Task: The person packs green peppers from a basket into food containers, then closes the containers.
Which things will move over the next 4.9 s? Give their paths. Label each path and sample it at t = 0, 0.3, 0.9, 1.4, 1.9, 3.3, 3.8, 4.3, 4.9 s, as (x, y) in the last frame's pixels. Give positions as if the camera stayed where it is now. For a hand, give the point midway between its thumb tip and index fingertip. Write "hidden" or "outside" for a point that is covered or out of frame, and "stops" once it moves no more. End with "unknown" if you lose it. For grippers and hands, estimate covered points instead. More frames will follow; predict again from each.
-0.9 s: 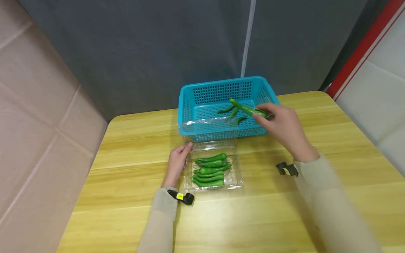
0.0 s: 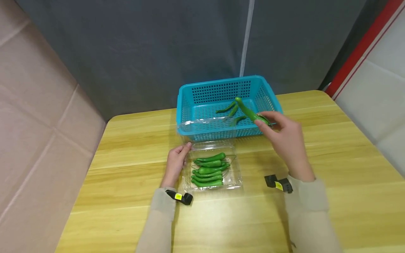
long green pepper: (251, 115) (245, 120) (231, 132) (219, 145) (214, 151) (210, 158) stops
right hand: (258, 119) (253, 123) (238, 135) (225, 146) (219, 151) (216, 156) stops

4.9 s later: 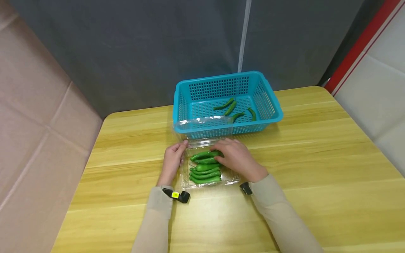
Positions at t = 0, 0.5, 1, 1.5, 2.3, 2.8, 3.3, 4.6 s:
right hand: (212, 155) (213, 152) (216, 147) (221, 142) (226, 138) (228, 137) (232, 132) (253, 114)

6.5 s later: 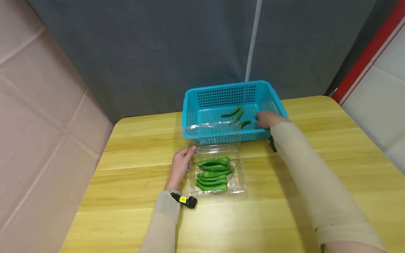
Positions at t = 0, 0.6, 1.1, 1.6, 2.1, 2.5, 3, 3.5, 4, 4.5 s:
tapered green pepper: hidden hidden (253, 117) (252, 117) (248, 115) (247, 110) (248, 107) (250, 104) (252, 105) (251, 115)
right hand: (256, 123) (259, 128) (260, 127) (257, 119) (254, 118) (253, 113) (253, 109) (256, 107) (256, 109) (254, 118)

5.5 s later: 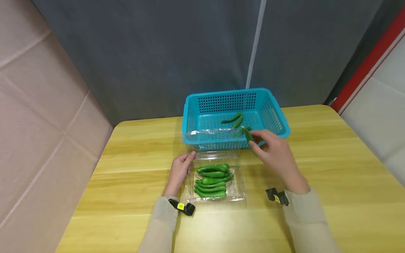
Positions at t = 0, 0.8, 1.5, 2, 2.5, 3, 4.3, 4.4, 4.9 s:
tapered green pepper: (248, 136) (234, 156) (218, 169) (214, 175) (214, 180) (214, 184) (220, 190) stops
right hand: (250, 140) (235, 159) (223, 172) (220, 178) (218, 182) (217, 182) (232, 161) (235, 159) (254, 135)

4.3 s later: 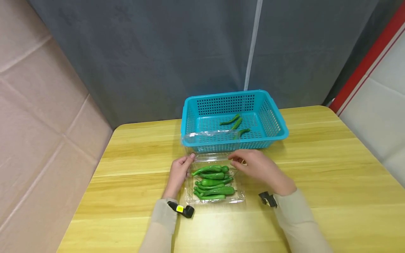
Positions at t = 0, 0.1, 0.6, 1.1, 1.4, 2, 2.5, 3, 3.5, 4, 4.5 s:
curved green pepper: (242, 132) (242, 132) (242, 132) (242, 132) (242, 132) (242, 132) hidden hidden hidden (233, 134) (230, 127)
right hand: (230, 163) (233, 160) (252, 136) (246, 129) (245, 132) (238, 133) (236, 136) (238, 134) (238, 133) (237, 133) (234, 129)

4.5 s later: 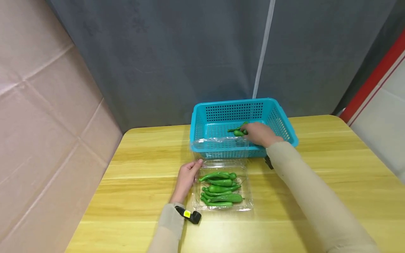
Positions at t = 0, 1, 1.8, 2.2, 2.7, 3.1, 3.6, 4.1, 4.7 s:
curved green pepper: (240, 133) (249, 127) (256, 138) (253, 146) (234, 160) (227, 173) (222, 182) (220, 186) (217, 188)
right hand: (243, 135) (248, 129) (256, 139) (252, 146) (235, 163) (228, 176) (224, 183) (222, 188) (220, 191)

